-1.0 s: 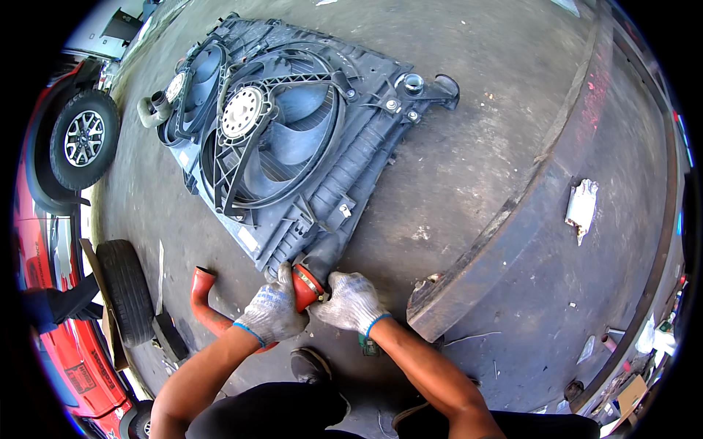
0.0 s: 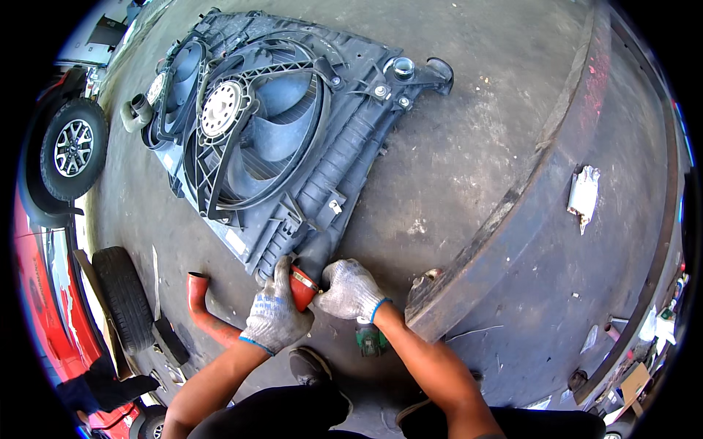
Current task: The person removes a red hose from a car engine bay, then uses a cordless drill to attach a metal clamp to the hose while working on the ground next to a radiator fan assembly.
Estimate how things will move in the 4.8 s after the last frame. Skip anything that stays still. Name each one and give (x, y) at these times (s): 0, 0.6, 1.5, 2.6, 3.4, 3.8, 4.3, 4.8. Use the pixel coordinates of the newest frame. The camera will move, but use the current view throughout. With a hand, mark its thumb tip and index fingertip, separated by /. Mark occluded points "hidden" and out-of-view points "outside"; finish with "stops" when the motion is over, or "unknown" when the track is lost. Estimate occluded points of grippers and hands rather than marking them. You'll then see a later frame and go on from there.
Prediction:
red curved hose: (225, 333) (226, 336) (225, 338) (250, 331) (262, 330) (265, 328) (253, 326) (218, 325)
left hand: (303, 310)/(284, 259) (312, 301)/(286, 259) (314, 305)/(290, 259) (195, 263)/(201, 263) (195, 279)/(209, 277) (198, 279)/(212, 275) (193, 284)/(198, 279) (143, 279)/(142, 261)
right hand: (319, 296)/(330, 287) (316, 304)/(333, 297) (321, 284)/(321, 300) (326, 272)/(331, 261) (333, 273)/(351, 257) (324, 286)/(343, 268) (306, 290)/(307, 287) (299, 296)/(299, 289)

